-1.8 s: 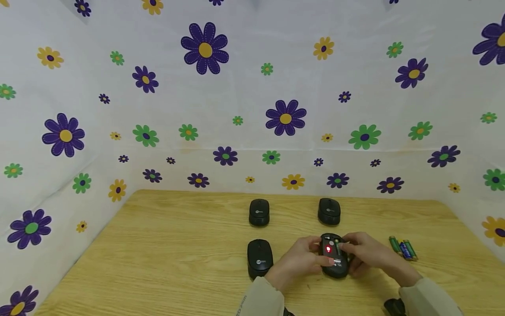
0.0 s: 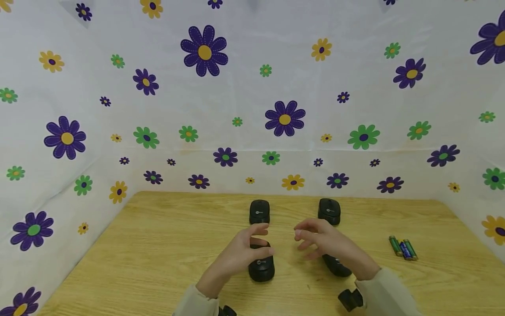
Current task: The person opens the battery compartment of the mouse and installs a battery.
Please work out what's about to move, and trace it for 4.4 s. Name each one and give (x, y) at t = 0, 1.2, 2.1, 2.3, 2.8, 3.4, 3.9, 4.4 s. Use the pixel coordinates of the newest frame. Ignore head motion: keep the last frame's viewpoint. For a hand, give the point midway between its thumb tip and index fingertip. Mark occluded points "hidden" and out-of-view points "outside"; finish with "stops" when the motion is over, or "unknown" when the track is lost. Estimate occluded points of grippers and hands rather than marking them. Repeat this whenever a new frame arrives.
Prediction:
black wireless mouse: (261, 262) (261, 262) (261, 262) (261, 262) (260, 261) (260, 260) (259, 265) (264, 251)
left hand: (273, 234) (246, 244) (247, 251) (248, 251) (253, 252) (253, 251) (258, 254) (259, 241)
right hand: (295, 229) (278, 237) (271, 248) (270, 248) (268, 249) (268, 252) (269, 250) (273, 239)

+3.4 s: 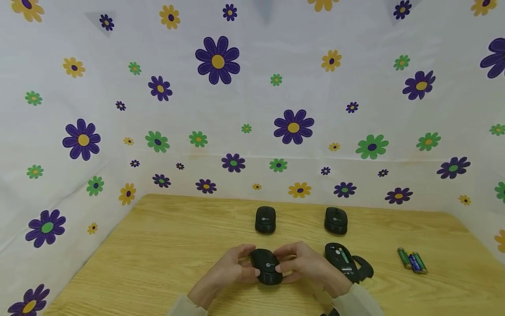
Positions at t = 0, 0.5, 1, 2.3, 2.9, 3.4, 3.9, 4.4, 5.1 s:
black wireless mouse: (266, 266) (266, 271) (270, 257) (270, 256) (270, 254) (272, 260) (270, 260) (271, 261) (271, 266)
left hand: (259, 257) (264, 260) (265, 247) (265, 254) (266, 250) (267, 249) (269, 247) (267, 250) (268, 254)
right hand: (274, 259) (275, 257) (279, 245) (278, 243) (277, 246) (277, 249) (275, 241) (275, 242) (272, 246)

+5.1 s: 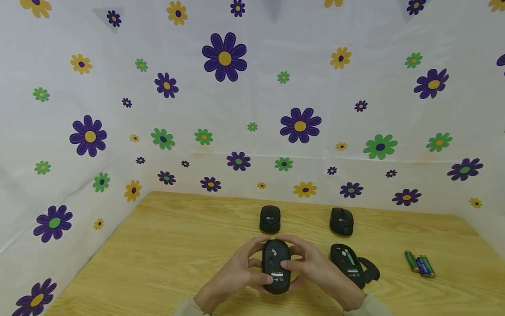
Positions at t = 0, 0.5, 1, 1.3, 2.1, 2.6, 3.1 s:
black wireless mouse: (276, 266) (276, 265) (276, 266) (276, 265) (276, 266) (269, 259) (269, 259)
black battery cover: (282, 249) (282, 249) (281, 248) (282, 246) (282, 242) (301, 243) (303, 263)
right hand: (277, 246) (277, 245) (277, 247) (278, 245) (285, 239) (301, 238) (301, 257)

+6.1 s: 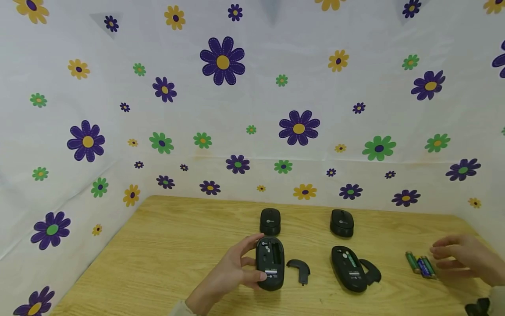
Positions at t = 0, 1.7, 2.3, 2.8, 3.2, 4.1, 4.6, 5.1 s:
green AA battery: (429, 267) (430, 250) (399, 236) (378, 239) (361, 242) (329, 234) (318, 233) (305, 236)

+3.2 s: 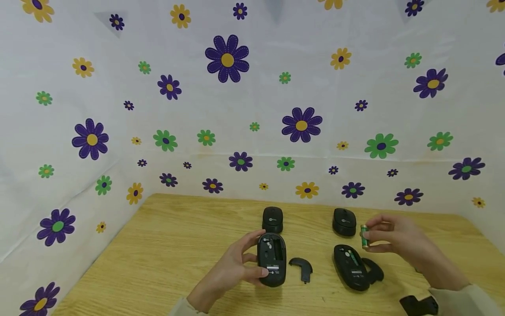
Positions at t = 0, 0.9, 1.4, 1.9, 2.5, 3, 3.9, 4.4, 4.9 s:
black wireless mouse: (271, 259) (274, 255) (274, 255) (275, 257) (274, 254) (274, 257) (276, 257) (281, 254) (284, 255)
green AA battery: (365, 236) (333, 227) (322, 227) (309, 230) (297, 228) (287, 234) (281, 243) (288, 239) (291, 242)
left hand: (269, 247) (270, 243) (271, 243) (271, 244) (270, 242) (270, 244) (272, 245) (277, 240) (280, 242)
right hand: (362, 231) (330, 224) (319, 223) (307, 223) (297, 225) (289, 229) (284, 233) stops

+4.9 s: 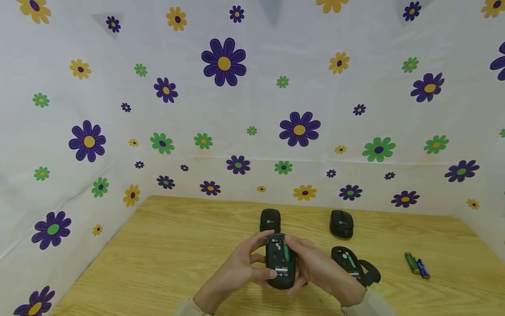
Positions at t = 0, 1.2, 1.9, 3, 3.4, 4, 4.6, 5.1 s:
black wireless mouse: (280, 261) (283, 263) (271, 264) (266, 268) (268, 269) (276, 268) stops
green AA battery: (286, 251) (288, 256) (275, 254) (270, 260) (271, 261) (273, 261) (273, 261) hidden
left hand: (277, 247) (277, 249) (265, 252) (261, 262) (260, 260) (270, 237) (298, 229) (319, 226)
right hand: (278, 236) (279, 241) (275, 251) (273, 257) (274, 256) (311, 229) (345, 223) (360, 220)

